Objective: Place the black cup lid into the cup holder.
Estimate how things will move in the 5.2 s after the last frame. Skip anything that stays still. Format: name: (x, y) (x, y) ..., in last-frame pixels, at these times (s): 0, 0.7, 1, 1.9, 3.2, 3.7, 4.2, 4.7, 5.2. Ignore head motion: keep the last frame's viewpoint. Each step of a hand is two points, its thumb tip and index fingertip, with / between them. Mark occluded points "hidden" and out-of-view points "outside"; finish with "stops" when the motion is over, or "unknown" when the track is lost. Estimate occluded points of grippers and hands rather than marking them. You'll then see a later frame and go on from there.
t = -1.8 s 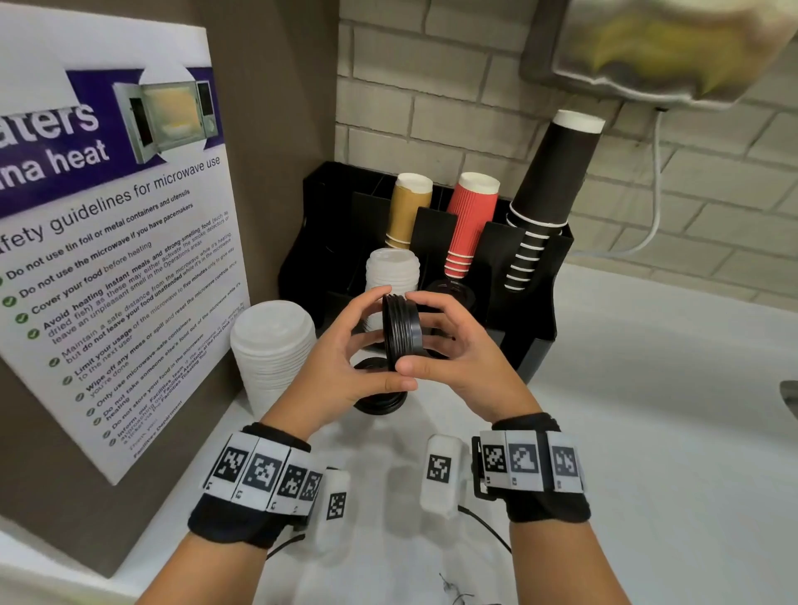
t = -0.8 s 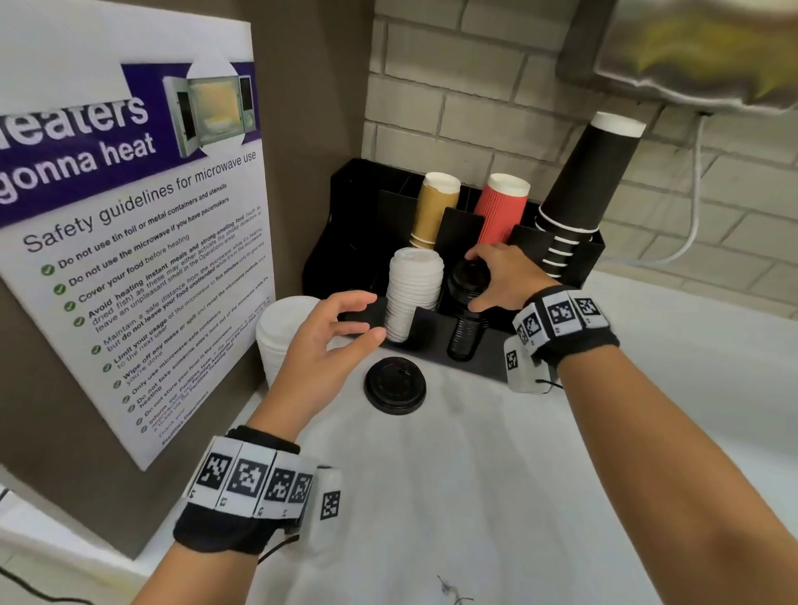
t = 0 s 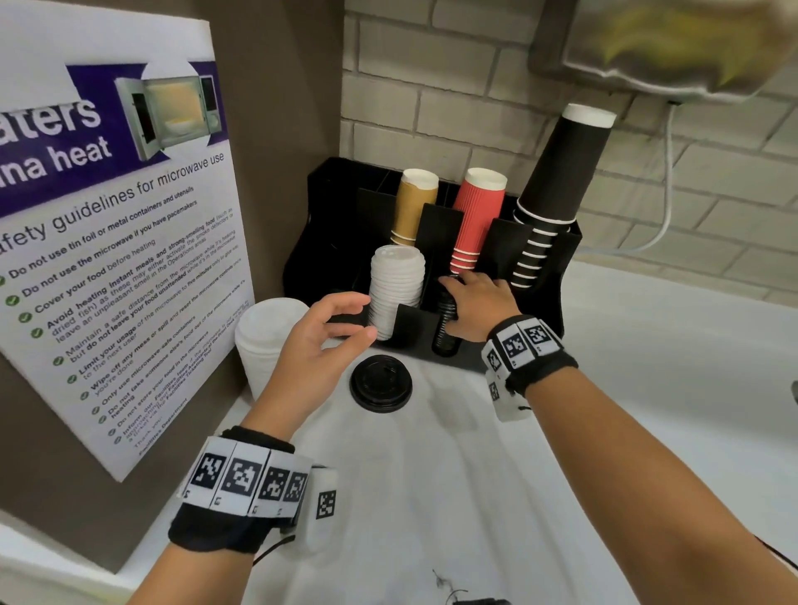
stack of black cup lids: (380, 383) (371, 388) (375, 390) (443, 366) (420, 356) (429, 329) (428, 330) (447, 271) (451, 276)
left hand: (372, 329)/(370, 298) (375, 329)/(371, 296) (374, 338)/(371, 308) (426, 370)/(426, 311) (386, 315)/(391, 308) (428, 330)/(425, 270) (429, 330)/(427, 274) (367, 297)/(368, 252) (335, 303)/(370, 294)
right hand: (446, 325)/(443, 273) (367, 402)/(353, 355) (370, 418)/(363, 364) (435, 384)/(428, 313) (417, 381)/(415, 304) (407, 368)/(427, 289) (415, 372)/(429, 290) (430, 301)/(444, 241) (457, 302)/(447, 256)

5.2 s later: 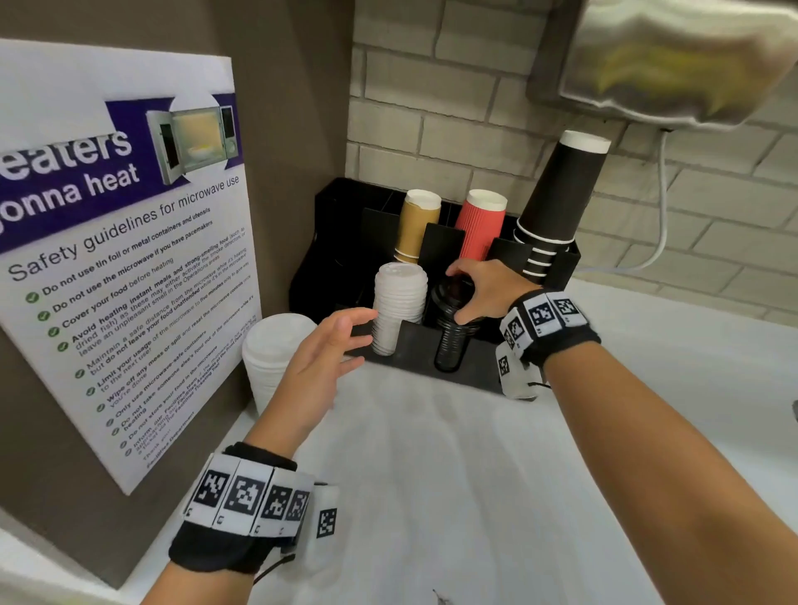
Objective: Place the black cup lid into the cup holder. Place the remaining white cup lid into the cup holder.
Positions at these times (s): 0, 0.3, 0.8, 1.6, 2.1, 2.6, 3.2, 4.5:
tall stack of white cup lids: (274, 355) (274, 355) (274, 355) (311, 368) (461, 378) (446, 400) stops
small bunch of white lids: hidden hidden hidden hidden hidden (443, 350) (433, 320) (526, 318)
left hand: (342, 319)/(375, 310) (343, 321)/(377, 316) (388, 334)/(407, 326) (319, 372)/(325, 313) (453, 384)/(466, 337) (394, 342)/(404, 325) (420, 360)/(395, 301) (400, 353)/(377, 298)
right hand: (459, 319)/(449, 274) (456, 331)/(450, 287) (452, 338)/(450, 300) (305, 402)/(324, 325) (412, 399)/(460, 351) (433, 375)/(438, 305) (415, 348)/(413, 282) (516, 351)/(529, 299)

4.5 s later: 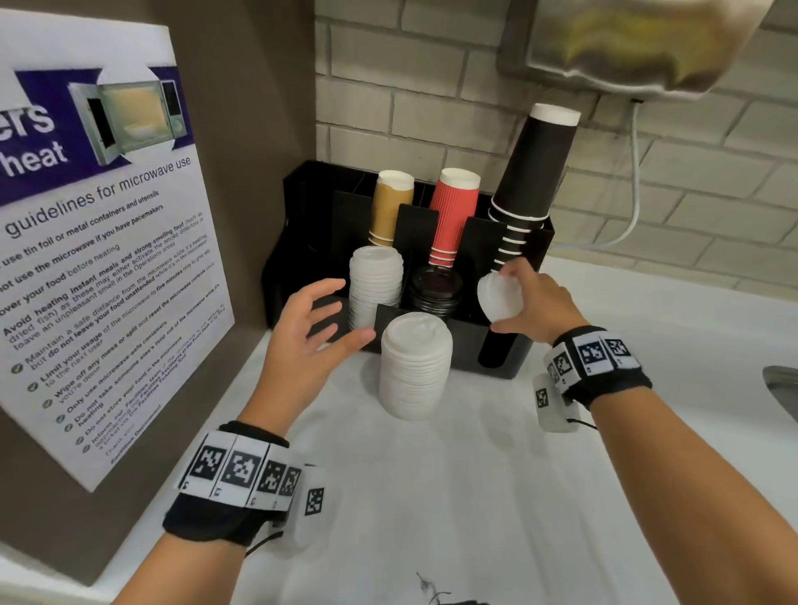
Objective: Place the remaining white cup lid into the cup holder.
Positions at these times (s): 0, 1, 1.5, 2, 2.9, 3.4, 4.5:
small bunch of white lids: (500, 296) (494, 350) (494, 350) (494, 350) (494, 350) (494, 350) hidden
small bunch of white lids: hidden hidden (403, 340) (394, 323) (427, 343) (504, 295) (494, 338)
left hand: (368, 335)/(344, 281) (353, 328)/(355, 311) (354, 334)/(357, 316) (417, 365)/(374, 273) (447, 390)/(405, 287) (353, 336)/(351, 312) (350, 333)/(350, 313)
right hand: (493, 330)/(505, 278) (470, 290)/(458, 280) (393, 368)/(392, 307) (386, 321)/(385, 274) (413, 362)/(418, 294) (496, 328)/(507, 272) (485, 309)/(472, 287)

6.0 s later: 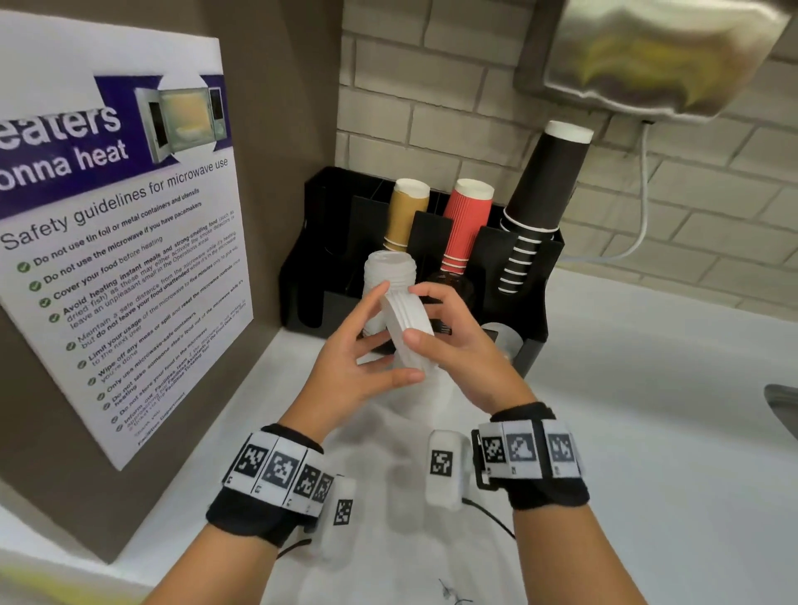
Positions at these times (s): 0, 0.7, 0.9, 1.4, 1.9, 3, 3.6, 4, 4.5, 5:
small bunch of white lids: (409, 329) (437, 350) (445, 336) (510, 307) (499, 332) (506, 328) stops
small bunch of white lids: hidden hidden hidden hidden hidden (414, 353) (439, 346) (453, 346) (447, 342) (518, 293)
left hand: (422, 374)/(390, 283) (449, 403)/(424, 295) (438, 398)/(409, 289) (377, 341)/(373, 313) (374, 342)/(372, 319) (363, 342)/(365, 322) (440, 391)/(423, 302) (456, 395)/(441, 304) (445, 392)/(430, 298) (376, 337)/(374, 308)
right hand: (401, 335)/(406, 290) (421, 372)/(430, 307) (430, 354)/(440, 297) (499, 335)/(499, 286) (495, 362)/(482, 320) (403, 385)/(403, 330) (443, 351)/(437, 305) (456, 356)/(455, 309) (435, 362)/(447, 311) (507, 321)/(512, 277)

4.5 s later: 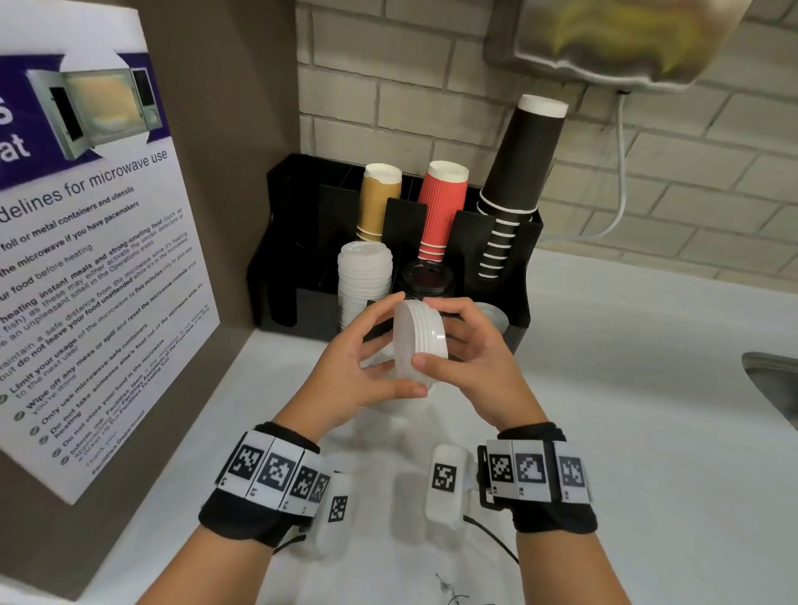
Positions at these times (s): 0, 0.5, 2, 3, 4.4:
small bunch of white lids: (420, 343) (497, 280) (484, 313) stops
small bunch of white lids: hidden hidden (389, 363) (401, 354) (495, 282)
left hand: (424, 392)/(405, 292) (350, 337)/(346, 306) (344, 341)/(343, 318) (419, 393)/(400, 299) (349, 340)/(338, 299)
right hand: (412, 361)/(423, 305) (488, 308)/(491, 262) (380, 390)/(391, 339) (409, 364)/(409, 300) (490, 311)/(486, 252)

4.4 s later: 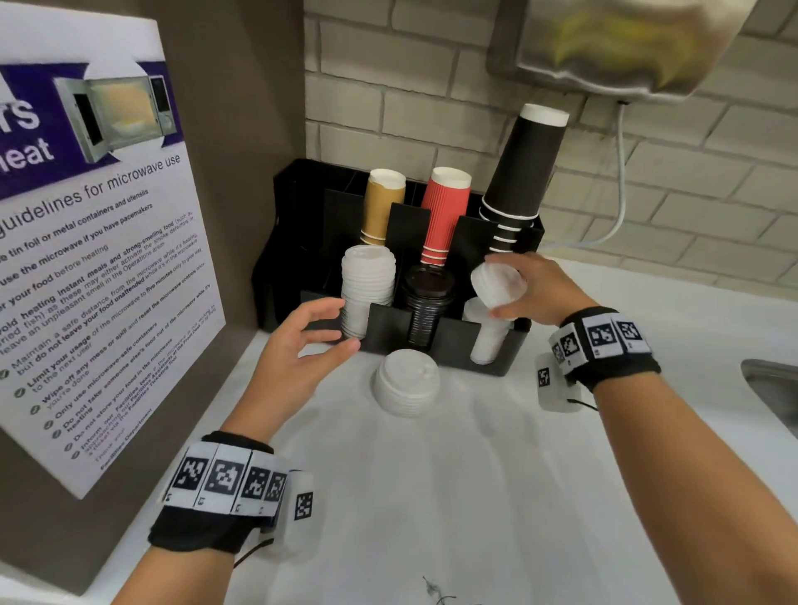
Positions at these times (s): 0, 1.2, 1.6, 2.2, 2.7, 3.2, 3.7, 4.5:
small bunch of white lids: (497, 286) (488, 309) (493, 308) (493, 308) (493, 308) (493, 308) (493, 308) hidden
small bunch of white lids: hidden hidden hidden (400, 358) (390, 344) (395, 340) (416, 314) (491, 297)
left hand: (353, 341)/(343, 301) (353, 349)/(348, 317) (350, 346)/(349, 321) (350, 352)/(346, 321) (409, 391)/(382, 301) (418, 387)/(389, 294) (402, 374)/(369, 288) (349, 349)/(339, 313)
right hand: (491, 315)/(488, 257) (486, 343)/(487, 297) (430, 344)/(416, 314) (393, 388)/(396, 329) (393, 362)/(381, 305) (392, 363)/(387, 302) (409, 333)/(411, 277) (493, 326)/(477, 278)

